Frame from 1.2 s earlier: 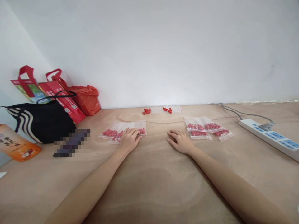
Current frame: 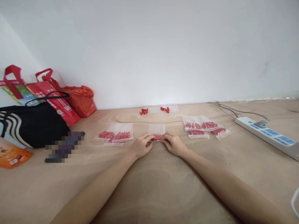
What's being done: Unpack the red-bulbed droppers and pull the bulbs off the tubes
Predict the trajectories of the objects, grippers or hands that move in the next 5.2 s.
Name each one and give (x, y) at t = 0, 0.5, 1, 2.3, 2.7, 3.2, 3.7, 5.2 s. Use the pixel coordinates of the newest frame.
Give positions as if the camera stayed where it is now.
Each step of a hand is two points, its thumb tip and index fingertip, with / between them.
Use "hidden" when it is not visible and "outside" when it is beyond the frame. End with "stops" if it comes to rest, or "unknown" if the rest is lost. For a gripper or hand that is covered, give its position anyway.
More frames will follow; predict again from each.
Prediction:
clear zip bag: (156, 133) (157, 132) (156, 132) (155, 132) (154, 133) (156, 136) (155, 137) (155, 142)
left hand: (152, 142)/(157, 139) (152, 140)/(154, 140) (152, 141)/(152, 143) (152, 141)/(155, 142) (156, 144)/(156, 146) (152, 146)/(151, 132) (149, 140)/(151, 135) (151, 144)/(149, 140)
right hand: (163, 140)/(161, 143) (161, 143)/(162, 141) (157, 143)/(155, 143) (157, 141)/(156, 144) (159, 135)/(159, 139) (166, 134)/(165, 134) (162, 143)/(165, 140) (165, 147)/(164, 142)

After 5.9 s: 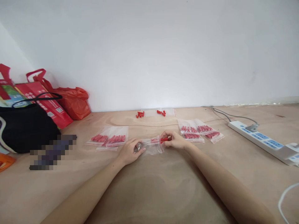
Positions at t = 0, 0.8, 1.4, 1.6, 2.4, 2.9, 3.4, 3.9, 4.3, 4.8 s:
clear zip bag: (150, 146) (151, 146) (151, 147) (151, 147) (151, 149) (150, 149) (151, 148) (152, 148) (152, 148) (149, 152)
bunch of red-bulbed droppers: (163, 140) (170, 131) (166, 136) stops
bunch of red-bulbed droppers: hidden (154, 142) (154, 142) (154, 142) (155, 145) (157, 146) (172, 128) (174, 128) (171, 133) (171, 134)
left hand: (144, 149)/(143, 145) (143, 150)/(147, 144) (144, 150)/(147, 144) (144, 150)/(147, 144) (145, 151)/(146, 142) (145, 152)/(148, 144) (145, 152)/(149, 144) (146, 146)/(147, 145) (150, 142)/(148, 137) (148, 143)/(146, 143)
right hand: (163, 146)/(161, 141) (170, 133)/(166, 131) (164, 141)/(165, 134) (164, 141)/(163, 134) (157, 149)/(161, 144) (158, 150)/(161, 147) (174, 126)/(175, 125) (174, 130)/(171, 129) (170, 135)/(168, 133) (173, 132)/(172, 132)

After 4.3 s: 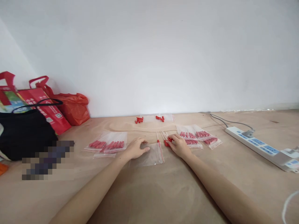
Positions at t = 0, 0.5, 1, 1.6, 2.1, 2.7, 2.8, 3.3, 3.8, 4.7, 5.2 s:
clear zip bag: (150, 154) (148, 159) (127, 136) (105, 139) stops
clear zip bag: (116, 142) (116, 142) (116, 142) (116, 142) (119, 140) (134, 145) (135, 145) (137, 145) (138, 146) (140, 144) (140, 148)
left hand: (148, 148)/(147, 143) (147, 149)/(144, 149) (122, 133)/(124, 132) (99, 136)/(99, 137) (120, 149)/(122, 148) (145, 152)/(147, 150) (143, 155)/(145, 151) (143, 153)/(142, 156) (144, 155)/(143, 157) (144, 152)/(144, 156) (133, 147)/(133, 151)
right hand: (169, 141)/(167, 139) (172, 138)/(171, 138) (168, 140)/(170, 141) (168, 140)/(169, 142) (167, 140)/(168, 142) (167, 142)/(166, 142) (167, 141)/(166, 141) (154, 153)/(150, 149) (151, 153)/(148, 152) (148, 153)/(147, 155) (149, 157)/(149, 159)

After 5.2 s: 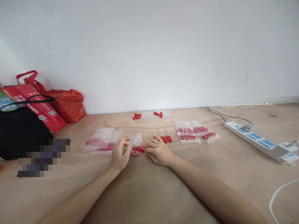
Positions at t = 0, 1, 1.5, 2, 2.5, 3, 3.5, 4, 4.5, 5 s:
clear zip bag: (136, 145) (140, 148) (139, 157) (138, 158) (139, 158) (139, 159) (139, 156) (139, 156) (139, 155) (138, 158)
bunch of red-bulbed droppers: hidden hidden hidden hidden (147, 148) (148, 145) (168, 122) (159, 133) (155, 136) (155, 137)
left hand: (130, 144)/(129, 149) (132, 149)/(137, 138) (137, 159)/(139, 150) (140, 157)/(136, 156) (139, 153)/(140, 149) (138, 152)/(140, 149) (137, 151)/(138, 146) (137, 151)/(137, 147) (137, 150)/(138, 146) (137, 137)/(136, 136)
right hand: (147, 154)/(147, 156) (147, 159)/(142, 145) (146, 159)/(142, 153) (145, 159)/(141, 157) (146, 153)/(142, 149) (147, 148)/(146, 148) (171, 123)/(169, 122) (162, 138)/(158, 135) (155, 141)/(154, 140) (154, 143)/(155, 142)

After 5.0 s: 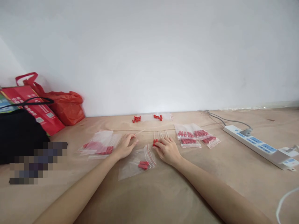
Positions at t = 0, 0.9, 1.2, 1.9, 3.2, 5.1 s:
bunch of red-bulbed droppers: (143, 165) (143, 165) (143, 165) (144, 167) (156, 157) (165, 143)
clear dropper tube: (138, 133) (151, 135) (152, 136) (152, 136) hidden hidden
left hand: (137, 141)/(136, 139) (153, 139)/(152, 137) (145, 139)/(145, 137) (140, 163)/(144, 150) (139, 168)/(143, 149) unknown
right hand: (154, 147)/(155, 146) (153, 158)/(153, 160) (152, 158)/(153, 160) (148, 173)/(142, 168) (159, 162)/(153, 157) (161, 145)/(162, 142)

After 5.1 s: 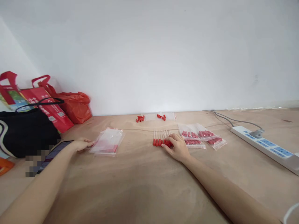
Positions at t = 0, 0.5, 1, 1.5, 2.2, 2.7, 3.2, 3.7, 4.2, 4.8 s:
clear zip bag: (97, 145) (88, 141) (122, 143) (140, 148) (138, 148) (139, 149) (139, 150) (146, 155) stops
bunch of red-bulbed droppers: (168, 142) (168, 143) (163, 141) stops
right hand: (164, 145)/(165, 142) (165, 145)/(165, 143) (162, 148)/(161, 147) (159, 156)/(157, 153) (150, 156)/(150, 156) (149, 156)/(149, 158) (147, 162)/(149, 165) (156, 162)/(159, 164) (158, 162)/(151, 158) (152, 164)/(150, 155)

